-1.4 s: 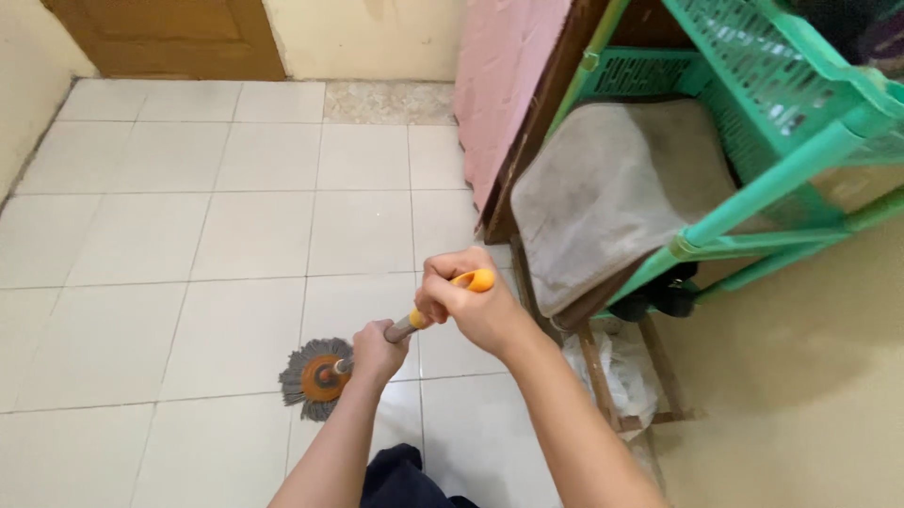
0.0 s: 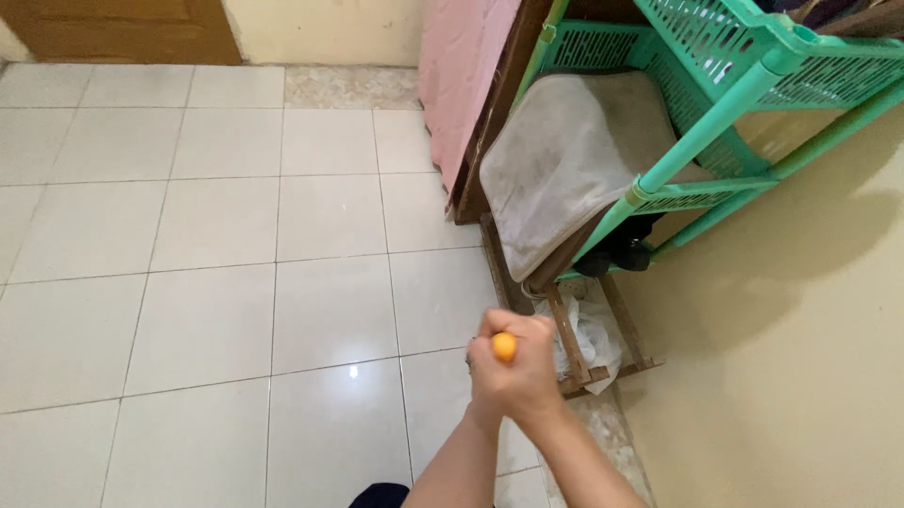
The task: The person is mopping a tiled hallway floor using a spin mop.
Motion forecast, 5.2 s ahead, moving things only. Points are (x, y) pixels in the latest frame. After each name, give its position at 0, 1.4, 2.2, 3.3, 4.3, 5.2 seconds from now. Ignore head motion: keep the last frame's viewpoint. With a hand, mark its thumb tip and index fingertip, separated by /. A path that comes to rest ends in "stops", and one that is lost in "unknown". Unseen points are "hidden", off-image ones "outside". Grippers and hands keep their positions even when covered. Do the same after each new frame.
spin mop with orange grip and gray head: (497, 364) (333, 382) (318, 418) (97, 425) outside outside
left hand: (524, 340)/(532, 344) (352, 368)/(347, 371) (374, 366)/(359, 341) (196, 392)/(176, 397) outside outside
right hand: (477, 339)/(489, 357) (376, 342)/(379, 378) (215, 396)/(249, 409) (40, 393)/(34, 437) outside outside

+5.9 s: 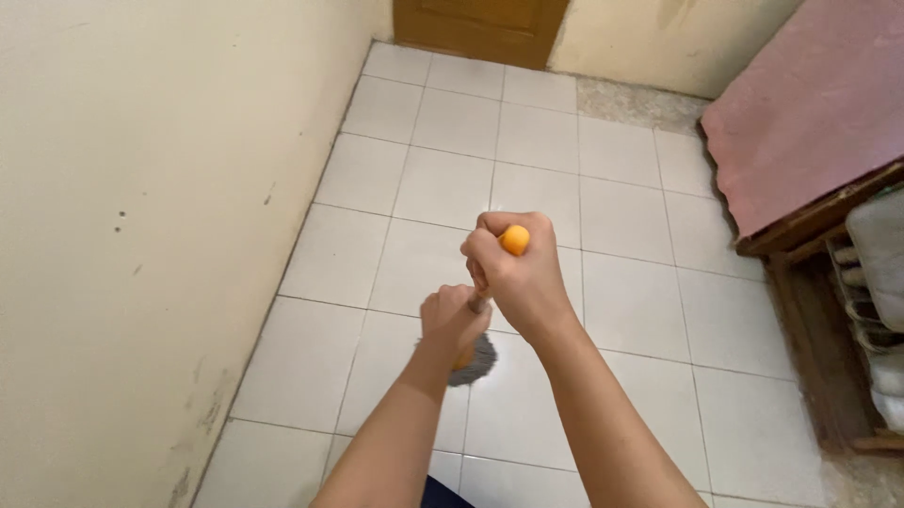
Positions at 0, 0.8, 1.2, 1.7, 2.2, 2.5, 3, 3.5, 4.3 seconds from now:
spin mop with orange grip and gray head: (477, 302) (302, 294) (332, 308) (474, 351) (605, 427) (548, 408) (383, 337) (311, 336) (577, 417)
left hand: (484, 305)/(475, 316) (322, 289)/(319, 299) (355, 310)/(344, 306) (482, 342)/(466, 338) (622, 389)/(616, 375) (544, 353)/(553, 345) (409, 322)/(404, 327) (335, 328)/(334, 330) (559, 394)/(544, 390)
right hand: (477, 242)/(499, 268) (294, 277)/(295, 286) (360, 292)/(362, 305) (531, 351)/(532, 373) (635, 433)/(655, 458) (556, 413)/(570, 435) (386, 339)/(376, 353) (319, 337)/(305, 349) (711, 444)/(698, 462)

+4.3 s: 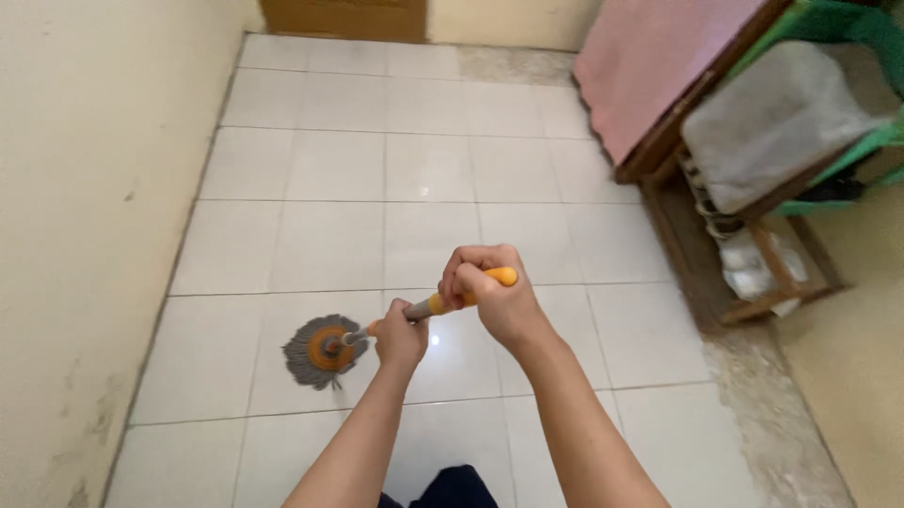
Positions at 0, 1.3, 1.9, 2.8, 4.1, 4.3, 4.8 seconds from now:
spin mop with orange grip and gray head: (411, 313) (460, 279) (679, 268) (642, 285) outside outside (817, 300)
left hand: (425, 313)/(412, 313) (450, 288)/(442, 292) (652, 278)/(637, 285) (597, 295)/(593, 297) (871, 291)/(856, 295) (889, 290)/(870, 294) (759, 303)/(747, 307)
right hand: (466, 280)/(457, 297) (517, 233)/(514, 246) (783, 212)/(781, 226) (751, 251)/(748, 260) outside outside outside

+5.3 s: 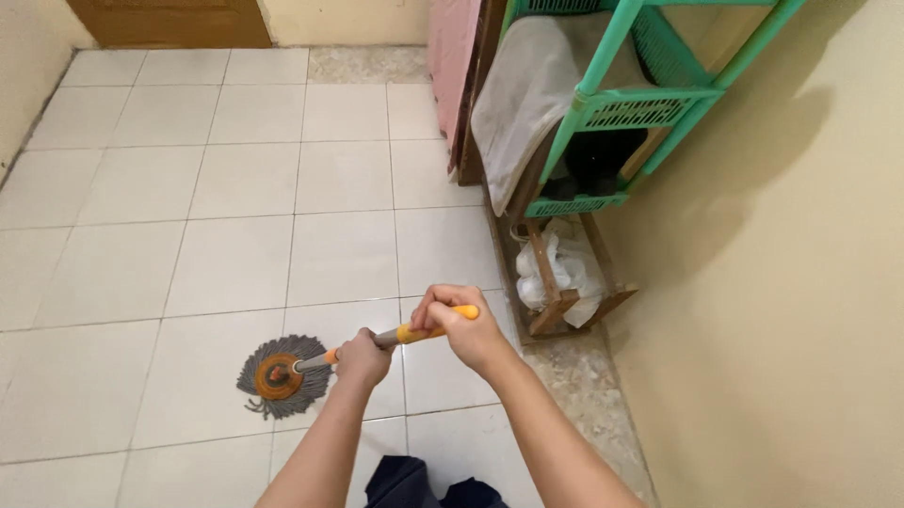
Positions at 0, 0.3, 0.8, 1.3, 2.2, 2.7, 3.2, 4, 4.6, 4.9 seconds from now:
spin mop with orange grip and gray head: (379, 341) (449, 329) (540, 340) (512, 326) (621, 331) (741, 322) (759, 330) (756, 335) (621, 339) (496, 350)
left hand: (397, 344)/(376, 343) (457, 328)/(440, 330) (549, 336)/(540, 337) (524, 325)/(517, 327) (603, 329)/(593, 325) (721, 317)/(699, 327) (735, 332)/(716, 340) (733, 330)/(718, 336) (600, 332)/(593, 332) (492, 339)/(483, 347)
right hand: (435, 312)/(430, 324) (512, 292)/(507, 310) (556, 317)/(555, 330) (541, 290)/(533, 302) (725, 269)/(737, 304) (849, 253)/(870, 290) (851, 269)/(867, 306) (842, 286)/(868, 317) (706, 290)/(720, 322) (553, 304)/(568, 333)

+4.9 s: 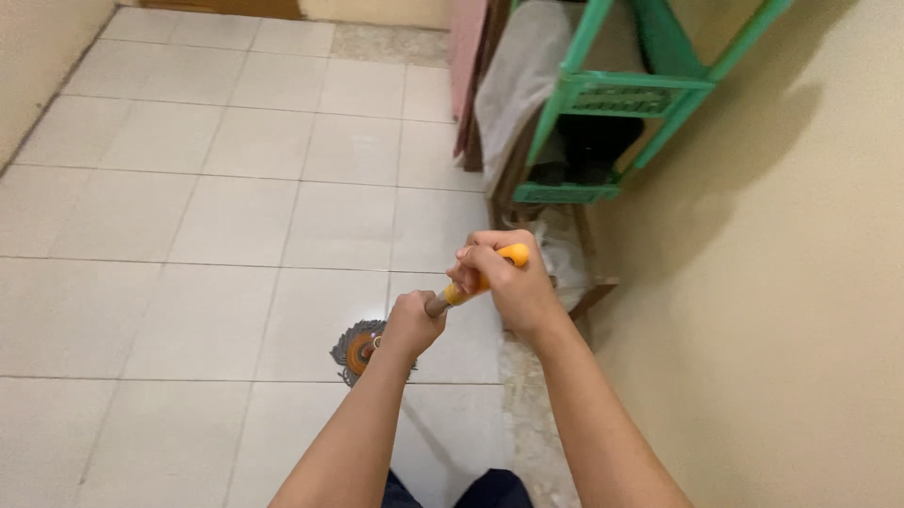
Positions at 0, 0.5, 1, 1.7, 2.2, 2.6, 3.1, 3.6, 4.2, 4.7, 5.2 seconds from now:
spin mop with orange grip and gray head: (434, 306) (376, 303) (341, 298) (122, 295) (199, 291) (171, 264) outside outside outside outside outside
left hand: (445, 306)/(435, 313) (416, 313)/(392, 315) (377, 296)/(364, 304) (191, 301)/(187, 305) (267, 295)/(257, 300) (256, 262)/(251, 280) (87, 249)/(90, 261) (68, 286)/(57, 290) (95, 278)/(109, 283) outside outside
right hand: (470, 252)/(481, 281) (400, 243)/(408, 277) (329, 220)/(337, 257) (63, 235)/(72, 269) (165, 225)/(165, 258) (43, 181)/(54, 214) outside outside outside outside outside

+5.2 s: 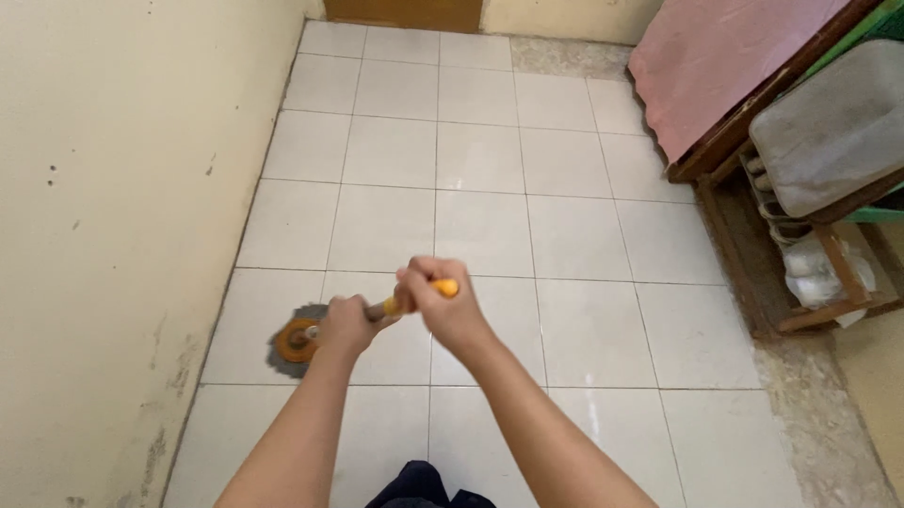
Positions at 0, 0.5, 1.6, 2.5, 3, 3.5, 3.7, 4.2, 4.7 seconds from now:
spin mop with orange grip and gray head: (373, 312) (493, 324) (249, 284) (220, 310) (321, 328) (263, 334) (223, 343) (273, 354) (326, 363)
left hand: (394, 316)/(371, 318) (504, 320)/(488, 325) (300, 284)/(295, 292) (272, 302)/(265, 307) (377, 315)/(371, 325) (325, 313)/(316, 335) (272, 333)/(267, 341) (325, 341)/(316, 352) (389, 347)/(380, 365)
right hand: (405, 273)/(419, 301) (539, 285)/(554, 321) (187, 233)/(201, 269) (217, 260)/(199, 279) (294, 274)/(285, 307) (206, 296)/(199, 324) (196, 321)/(183, 343) (265, 326)/(252, 355) (234, 345)/(240, 377)

